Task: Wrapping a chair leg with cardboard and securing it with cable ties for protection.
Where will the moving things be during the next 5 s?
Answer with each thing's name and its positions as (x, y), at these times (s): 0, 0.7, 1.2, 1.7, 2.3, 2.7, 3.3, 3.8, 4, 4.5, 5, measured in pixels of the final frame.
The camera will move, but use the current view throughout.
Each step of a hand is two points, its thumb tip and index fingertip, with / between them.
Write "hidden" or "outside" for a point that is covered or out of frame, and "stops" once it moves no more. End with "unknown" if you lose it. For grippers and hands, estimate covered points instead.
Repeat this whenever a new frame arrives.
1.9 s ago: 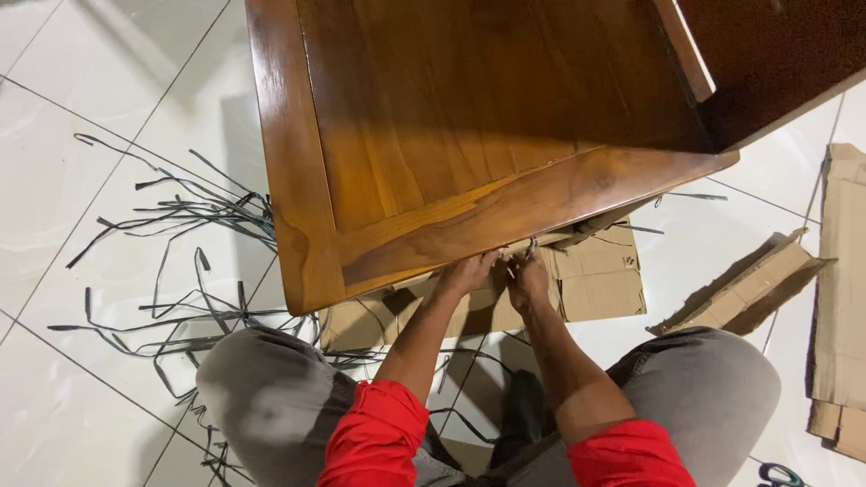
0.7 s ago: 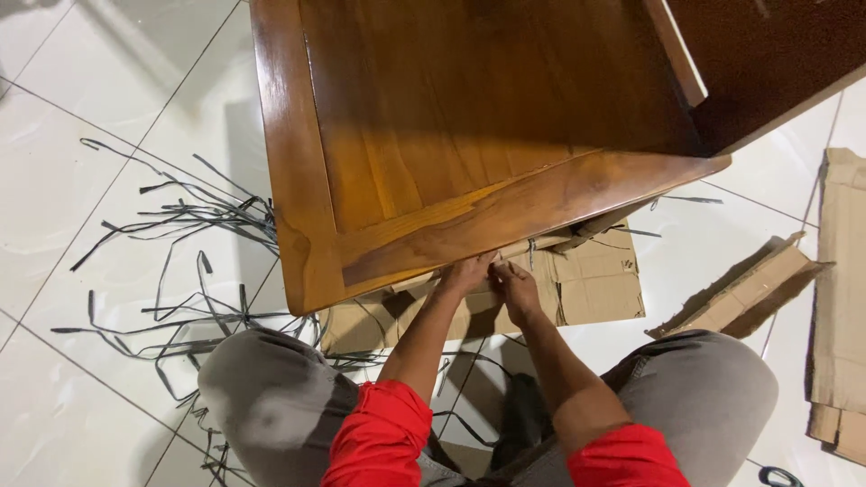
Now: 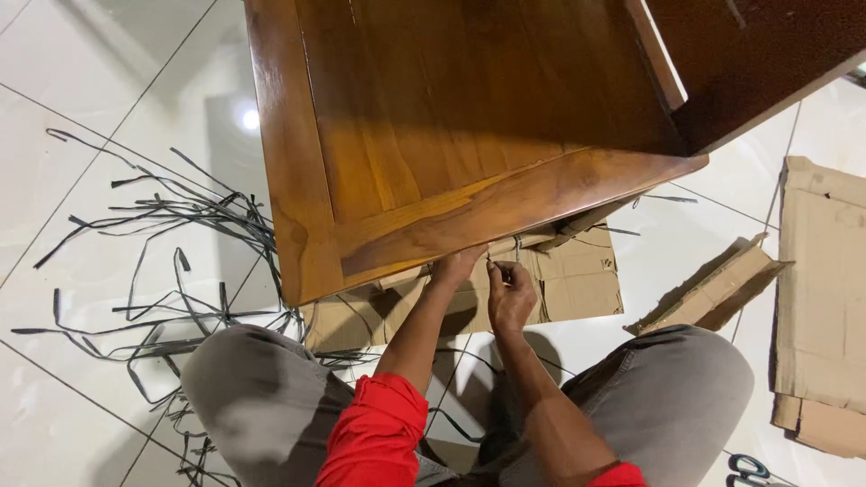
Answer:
left hand: (471, 253)/(488, 241) (482, 250)/(485, 236) (475, 250)/(487, 235) (476, 246)/(490, 236) (473, 243)/(484, 232) (479, 245)/(478, 230) (485, 250)/(497, 233) (486, 248)/(496, 233) (486, 247)/(496, 232) (485, 243)/(492, 229) (484, 238)/(491, 226)
right hand: (490, 262)/(496, 264) (497, 254)/(493, 251) (497, 251)/(505, 252) (495, 250)/(500, 253) (494, 249)/(497, 253) (497, 248)/(494, 254) (499, 240)/(497, 248) (503, 256)/(502, 255) (507, 267)/(500, 263) (501, 254)/(501, 257) (501, 262)/(497, 263)

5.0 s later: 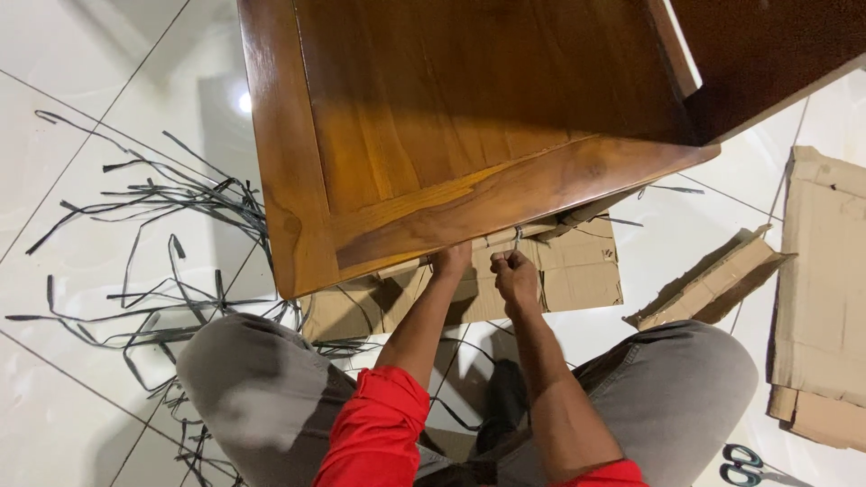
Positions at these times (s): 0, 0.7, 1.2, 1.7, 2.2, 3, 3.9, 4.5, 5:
left hand: (481, 236)/(487, 223) (474, 246)/(484, 232) (470, 246)/(474, 236) (478, 254)/(471, 240) (469, 251)/(469, 240) (476, 248)/(468, 232) (468, 250)/(472, 236) (476, 245)/(463, 229) (471, 238)/(467, 243)
right hand: (497, 260)/(494, 262) (484, 244)/(485, 243) (485, 243)/(486, 243) (489, 244)/(494, 243) (486, 247)/(486, 245) (484, 246)/(484, 248) (483, 245)/(483, 244) (486, 253)/(485, 255) (480, 267)/(480, 272)

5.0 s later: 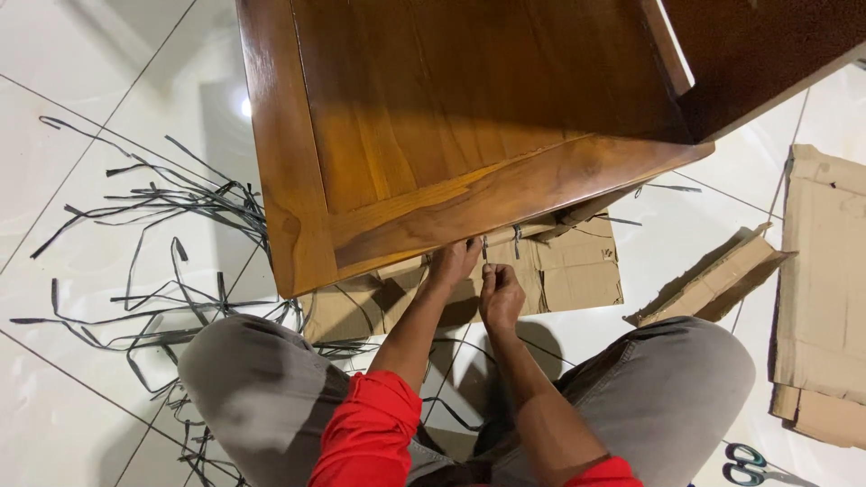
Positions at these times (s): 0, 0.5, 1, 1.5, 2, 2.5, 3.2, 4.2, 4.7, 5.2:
black tie strip: (484, 252) (517, 259) stops
black tie strip: hidden hidden hidden (438, 332) (429, 333) (422, 331) (421, 318) (431, 325) (451, 303) (497, 280)
left hand: (479, 240)/(475, 245) (456, 253)/(476, 227) (440, 300)/(451, 289) (405, 307)/(404, 301) (399, 303)/(402, 292) (394, 299)/(400, 290) (404, 312)/(398, 311) (370, 313)/(359, 321) (439, 285)/(449, 288) (502, 323)/(502, 325)
right hand: (488, 269)/(487, 274) (463, 299)/(465, 298) (455, 298)/(456, 297) (445, 297)/(446, 293) (450, 345)/(443, 338) (439, 353)/(427, 334) (419, 322)/(423, 314) (473, 269)/(471, 267) (462, 305)/(466, 309) (523, 277)/(517, 279)

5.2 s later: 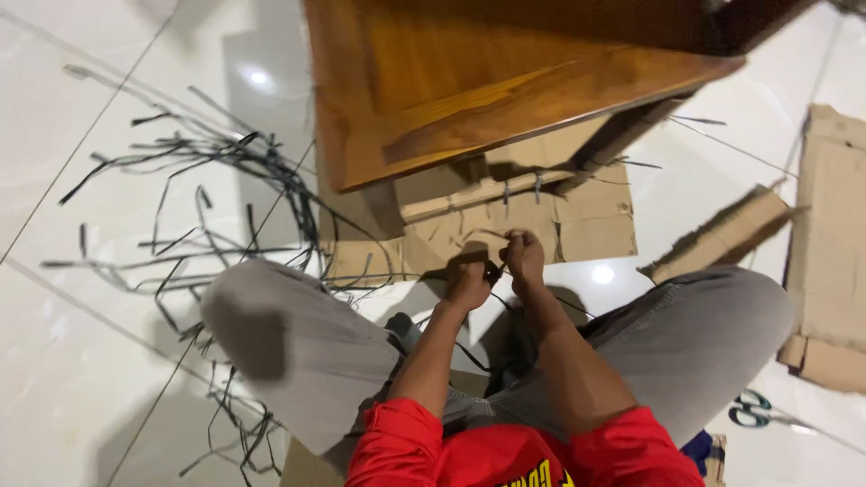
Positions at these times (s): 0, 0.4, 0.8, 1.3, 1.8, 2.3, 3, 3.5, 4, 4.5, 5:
folded cardboard strip: (724, 234) (724, 234) (736, 227) (710, 209) (622, 193) (628, 182) (633, 180) (631, 180) (584, 203) (521, 212) (427, 244)
black tie strip: (487, 235) (580, 218) (644, 222) (660, 209) (609, 228) (596, 195) (595, 194) (604, 191) (559, 237) (474, 295) (461, 272)
left hand: (490, 278)/(490, 280) (502, 272)/(503, 271) (502, 272)/(504, 271) (498, 263)/(501, 261) (481, 249)/(482, 245) (469, 258)/(471, 255) (470, 263)/(472, 263) (472, 263)/(473, 262) (476, 234)/(476, 231) (523, 259)/(503, 221) (450, 270)/(440, 222)
right hand: (512, 232)/(506, 236) (594, 236)/(594, 239) (637, 257)/(643, 261) (629, 227)/(622, 231) (573, 253)/(569, 258) (566, 217)/(580, 227) (547, 220)/(563, 238) (561, 224)/(568, 235) (525, 258)/(527, 256) (466, 295)/(460, 291) (453, 273)/(457, 242)

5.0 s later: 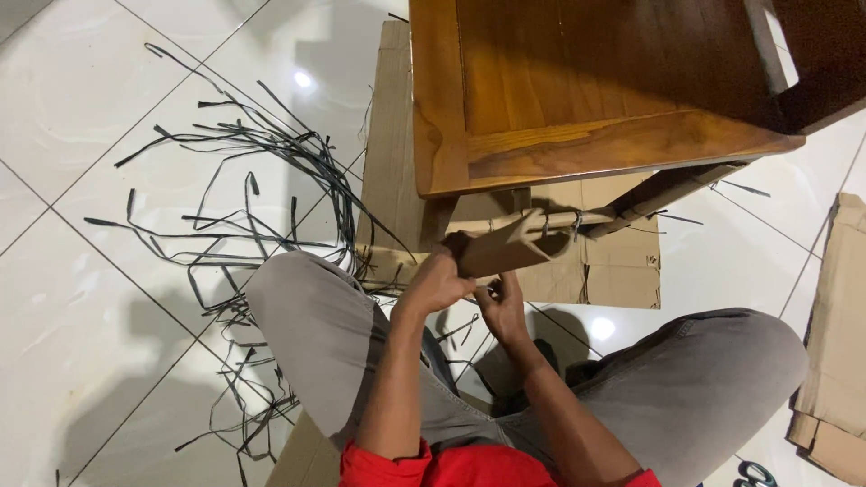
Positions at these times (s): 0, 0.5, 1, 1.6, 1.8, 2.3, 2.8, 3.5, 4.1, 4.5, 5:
wooden chair: (595, 68) (595, 68) (595, 68) (595, 68) (595, 68) (595, 68) (595, 68) (595, 68) (603, 66) (620, 53) (662, 77)
folded cardboard strip: (503, 246) (425, 231) (436, 216) (434, 216) (434, 214) (432, 215) (429, 216) (432, 219) (430, 223) (465, 223) (533, 235)
flat cardboard mat: (507, 210) (507, 210) (507, 210) (507, 210) (507, 210) (507, 210) (507, 210) (507, 210) (507, 210) (546, 226) (517, 199)
black tie strip: (487, 289) (445, 253) (448, 235) (448, 238) (448, 231) (451, 236) (449, 232) (446, 240) (435, 235) (472, 234) (552, 252)
left hand: (484, 283)/(478, 237) (430, 247)/(408, 226) (421, 229)/(402, 197) (444, 231)/(437, 226) (434, 231)/(434, 222) (443, 234)/(417, 178) (443, 223)/(409, 176) (428, 227)/(427, 229) (415, 205)/(430, 204) (457, 208)/(462, 191) (546, 259)/(549, 219)
right hand: (479, 288)/(487, 260) (441, 251)/(452, 226) (450, 234)/(467, 214) (444, 231)/(456, 210) (437, 228)/(455, 215) (435, 227)/(456, 213) (437, 225)/(454, 216) (437, 230)/(453, 223) (420, 231)/(446, 235) (455, 227)/(486, 221) (527, 248)/(546, 230)

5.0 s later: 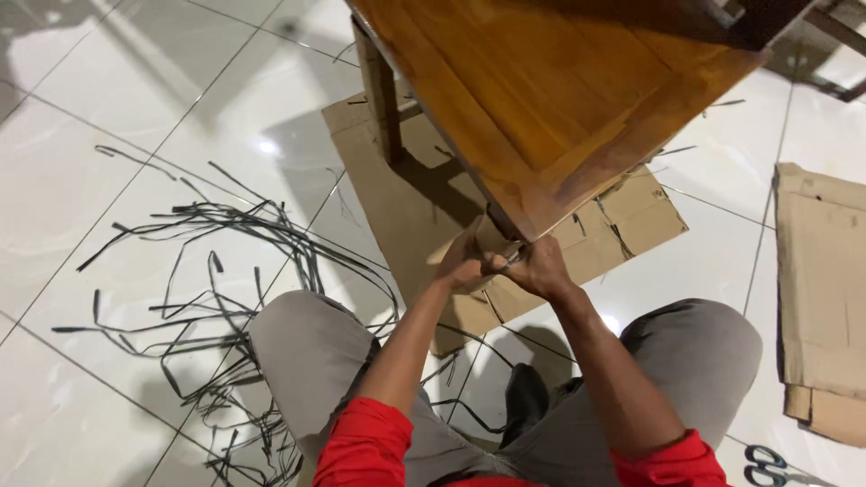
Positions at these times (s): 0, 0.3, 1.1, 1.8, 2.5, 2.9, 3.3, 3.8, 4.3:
black tie strip: (513, 256) (540, 262) (543, 238) (532, 246) (526, 235) (482, 232) (487, 247) (505, 252) (531, 240)
left hand: (509, 263)/(506, 224) (527, 267)/(513, 225) (519, 258)/(505, 232) (522, 240)/(509, 214) (496, 239)/(499, 206) (478, 221)/(482, 218) (486, 246)/(483, 243) (506, 252)/(504, 253) (514, 255)/(509, 260)
right hand: (488, 256)/(504, 234) (523, 269)/(540, 251) (552, 217)/(549, 214) (510, 262)/(506, 229) (498, 246)/(506, 213) (500, 252)/(508, 223) (495, 253)/(508, 230) (508, 262)/(530, 238) (561, 241)/(555, 244)

